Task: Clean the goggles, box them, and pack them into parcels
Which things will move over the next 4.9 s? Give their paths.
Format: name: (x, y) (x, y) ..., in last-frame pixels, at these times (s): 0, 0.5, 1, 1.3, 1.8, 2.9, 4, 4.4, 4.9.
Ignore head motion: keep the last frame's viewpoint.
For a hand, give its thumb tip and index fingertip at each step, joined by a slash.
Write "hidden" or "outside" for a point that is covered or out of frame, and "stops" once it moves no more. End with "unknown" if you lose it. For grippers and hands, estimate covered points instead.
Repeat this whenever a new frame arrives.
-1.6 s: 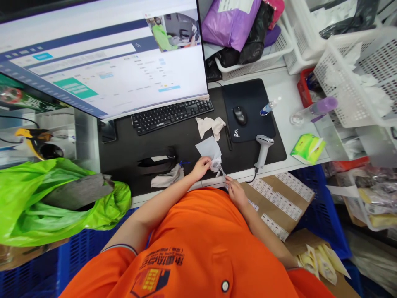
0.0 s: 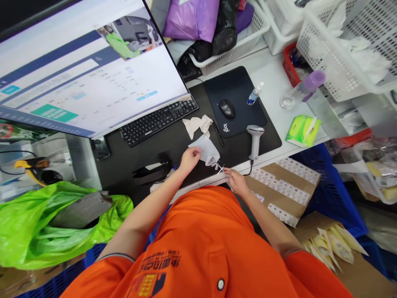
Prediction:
translucent white protective sleeve: (205, 150) (204, 149) (193, 157) (184, 161) (180, 162) (198, 144) (172, 149) (171, 153) (180, 171)
swimming goggles: (215, 163) (212, 164) (209, 163) (201, 167) (198, 168) (207, 163) (198, 172) (196, 173) hidden
left hand: (201, 155)/(203, 155) (209, 161)/(208, 170) (205, 168)/(205, 173) (196, 173)/(197, 177) (197, 163)/(196, 159) (208, 158)/(211, 161) (184, 172)/(187, 171) (179, 174)/(185, 177) (197, 199)/(192, 206)
right hand: (229, 176)/(223, 173) (221, 181)/(216, 176) (218, 175)/(213, 171) (211, 175)/(205, 171) (214, 176)/(205, 170) (213, 168)/(206, 163) (201, 176)/(192, 166) (200, 177)/(191, 168) (200, 176)/(190, 172)

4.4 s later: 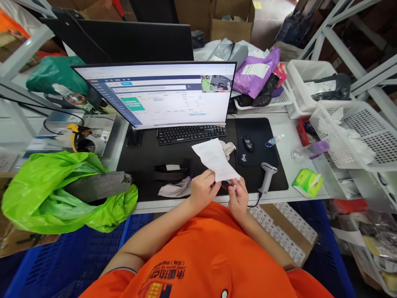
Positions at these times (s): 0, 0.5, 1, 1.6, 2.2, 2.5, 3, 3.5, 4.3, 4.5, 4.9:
translucent white protective sleeve: (215, 160) (216, 176) (211, 178) (200, 167) (210, 168) (222, 170) (206, 171) (205, 171) (199, 166) (198, 168) (187, 182)
swimming goggles: (230, 182) hidden hidden hidden hidden hidden hidden hidden hidden hidden (174, 187)
left hand: (217, 178)/(218, 183) (227, 203)/(220, 208) (226, 208)/(219, 212) (230, 187)/(233, 167) (262, 231)/(262, 191) (192, 218)/(180, 186) (182, 173)/(177, 156) (184, 177)/(179, 170) (174, 175)/(170, 166) (176, 177)/(175, 165) (182, 184)/(198, 178)
right hand: (231, 186)/(227, 176) (231, 185)/(226, 179) (227, 187)/(222, 178) (219, 181)/(213, 181) (231, 196)/(242, 176) (221, 182)/(221, 171) (207, 187)/(209, 176) (219, 169)/(216, 166) (209, 162)/(207, 159) (206, 170)/(202, 158) (186, 204)/(181, 180)

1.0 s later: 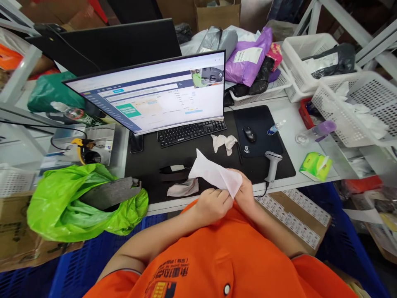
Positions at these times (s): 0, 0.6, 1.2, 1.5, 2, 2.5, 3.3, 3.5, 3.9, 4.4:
translucent white protective sleeve: (215, 174) (202, 164) (211, 164) (224, 164) (208, 167) (208, 167) (201, 163) (200, 166) (191, 180) (206, 191)
swimming goggles: hidden hidden hidden hidden hidden hidden hidden hidden (176, 188) (204, 200)
left hand: (232, 201)/(226, 206) (232, 181)/(233, 160) (270, 220)/(265, 181) (195, 216)/(178, 187) (182, 173)/(175, 156) (187, 175)/(181, 169) (177, 175)/(172, 166) (178, 177)/(177, 165) (184, 183)/(201, 175) (195, 186)/(197, 181)
right hand: (230, 180)/(224, 172) (221, 176)/(216, 177) (234, 190)/(243, 168) (223, 177)/(222, 166) (208, 183)/(210, 172) (219, 164)/(217, 162) (208, 158)/(206, 155) (206, 167)/(201, 155) (189, 203)/(180, 180) (202, 204)/(202, 178)

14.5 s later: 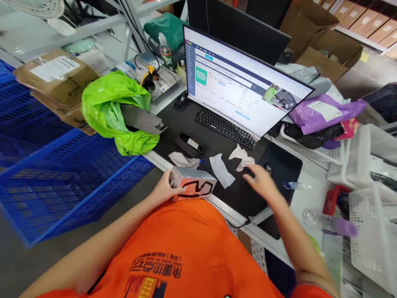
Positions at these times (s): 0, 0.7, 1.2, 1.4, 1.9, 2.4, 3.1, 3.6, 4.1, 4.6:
translucent white protective sleeve: (221, 171) (230, 183) (221, 191) (226, 189) (223, 190) (220, 191) (201, 183) (199, 180) (198, 182) (202, 183)
pouch with blue drawstring: (184, 161) (184, 161) (184, 161) (184, 161) (181, 161) (182, 163) (181, 163) (190, 167) (189, 171) (193, 172)
goggles retail box: (194, 184) (209, 157) (236, 155) (239, 155) (233, 155) stops
left hand: (185, 188)/(175, 170) (200, 172)/(205, 145) (226, 164)/(239, 144) (234, 166)/(246, 142) (193, 172)/(193, 171) (183, 175)/(188, 174) (185, 177)/(196, 164) (187, 179)/(201, 163) (183, 180)/(200, 165) (183, 183)/(203, 169)
right hand: (243, 175)/(244, 166) (234, 187)/(233, 187) (228, 200)/(226, 201) (233, 195)/(230, 196) (232, 196)/(230, 199) (226, 199)/(225, 199) (210, 184)/(209, 185) (201, 182)/(199, 183) (199, 178)/(199, 181) (203, 178)/(202, 181)

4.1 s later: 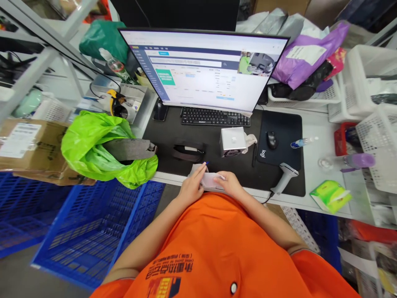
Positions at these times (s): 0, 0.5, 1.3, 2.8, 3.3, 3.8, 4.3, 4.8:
translucent white protective sleeve: (213, 181) (216, 181) (224, 178) hidden hidden hidden hidden hidden
pouch with blue drawstring: (200, 175) (203, 175) (214, 166) (216, 176) (220, 173) (229, 184) (221, 173) (212, 150)
black goggles case: (189, 153) (189, 153) (189, 153) (189, 153) (189, 153) (189, 153) (189, 153) (197, 159)
left hand: (198, 186)/(207, 166) (200, 189)/(212, 168) (208, 183)/(201, 173) (206, 170)/(205, 175) (191, 171)/(191, 176) (216, 184)/(213, 185) (196, 168)/(200, 160) (194, 168)/(196, 168)
right hand: (212, 178)/(213, 180) (216, 176)/(215, 179) (224, 173)/(221, 172) (228, 175)/(227, 178) (250, 176)/(254, 183) (239, 175)/(241, 180) (226, 181)/(223, 167) (215, 153)/(225, 142)

